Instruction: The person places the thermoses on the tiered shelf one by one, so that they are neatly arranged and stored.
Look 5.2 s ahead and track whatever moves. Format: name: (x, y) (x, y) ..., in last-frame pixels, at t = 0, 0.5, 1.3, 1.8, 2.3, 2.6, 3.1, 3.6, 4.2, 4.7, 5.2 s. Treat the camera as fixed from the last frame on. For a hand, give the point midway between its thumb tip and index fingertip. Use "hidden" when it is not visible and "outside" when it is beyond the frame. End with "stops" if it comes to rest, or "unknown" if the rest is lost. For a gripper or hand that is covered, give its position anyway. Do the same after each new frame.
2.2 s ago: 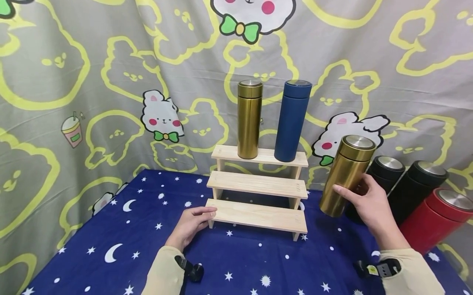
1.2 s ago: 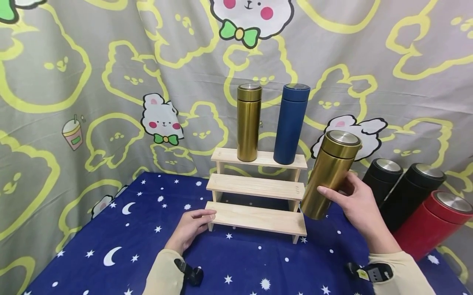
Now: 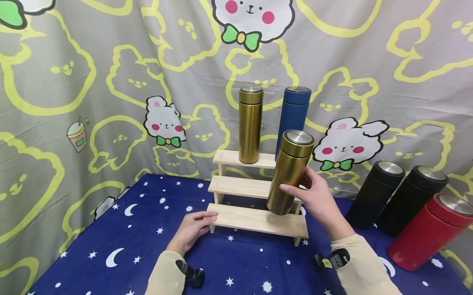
gold thermos: (289, 172) (277, 167) (257, 158) (249, 156) (246, 157) stops
right hand: (287, 176) (276, 170) (255, 160) (248, 158) (244, 159) (243, 159) (246, 159) (263, 166) (293, 182) (322, 192) (349, 210)

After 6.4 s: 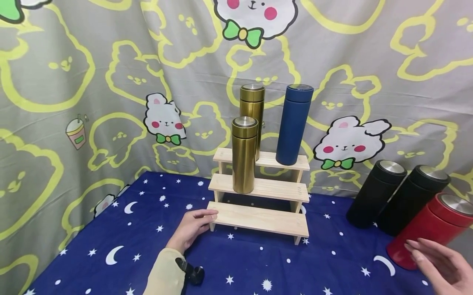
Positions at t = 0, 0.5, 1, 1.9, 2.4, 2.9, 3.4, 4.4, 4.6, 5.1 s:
red thermos: (430, 229) (430, 229) (430, 229) (430, 229) (430, 230) (430, 230) (418, 225) (378, 203) (371, 200) (352, 187)

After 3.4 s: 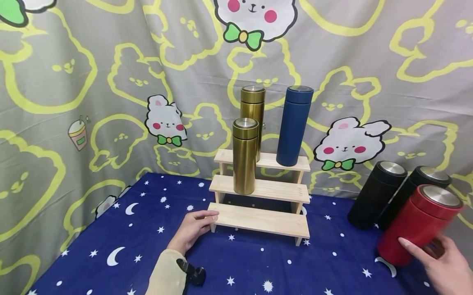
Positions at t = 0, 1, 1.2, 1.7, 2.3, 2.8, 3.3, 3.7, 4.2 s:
red thermos: (418, 225) (378, 203) (370, 200) (351, 187) (331, 173) (310, 165) (299, 160) (294, 160) (292, 161)
right hand: (418, 235) (378, 214) (370, 209) (353, 195) (332, 179) (312, 171) (301, 166) (295, 165) (294, 166)

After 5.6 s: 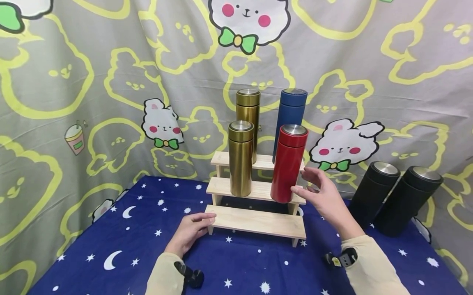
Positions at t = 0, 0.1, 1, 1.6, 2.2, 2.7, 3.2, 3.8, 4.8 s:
right hand: (301, 178) (307, 180) (358, 201) (391, 206) (389, 204) (381, 201) (375, 200) (376, 201) (376, 205)

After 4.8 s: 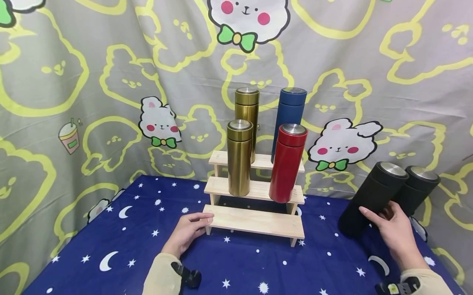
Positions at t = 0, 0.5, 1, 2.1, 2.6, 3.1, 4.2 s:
black thermos: (372, 200) (370, 201) (363, 201) (341, 202) (321, 200) (298, 196) (259, 192)
right hand: (374, 205) (369, 206) (364, 208) (341, 206) (320, 204) (298, 201) (260, 198)

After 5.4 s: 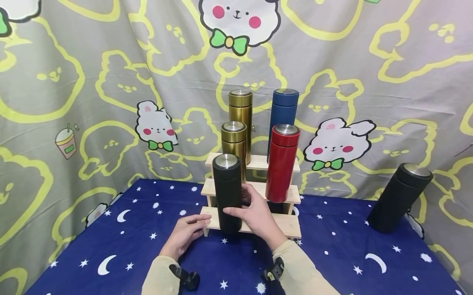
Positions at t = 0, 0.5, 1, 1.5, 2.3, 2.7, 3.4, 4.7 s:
right hand: (230, 197) (230, 198) (233, 200) (243, 200) (272, 208) (290, 206) (326, 210) (404, 217)

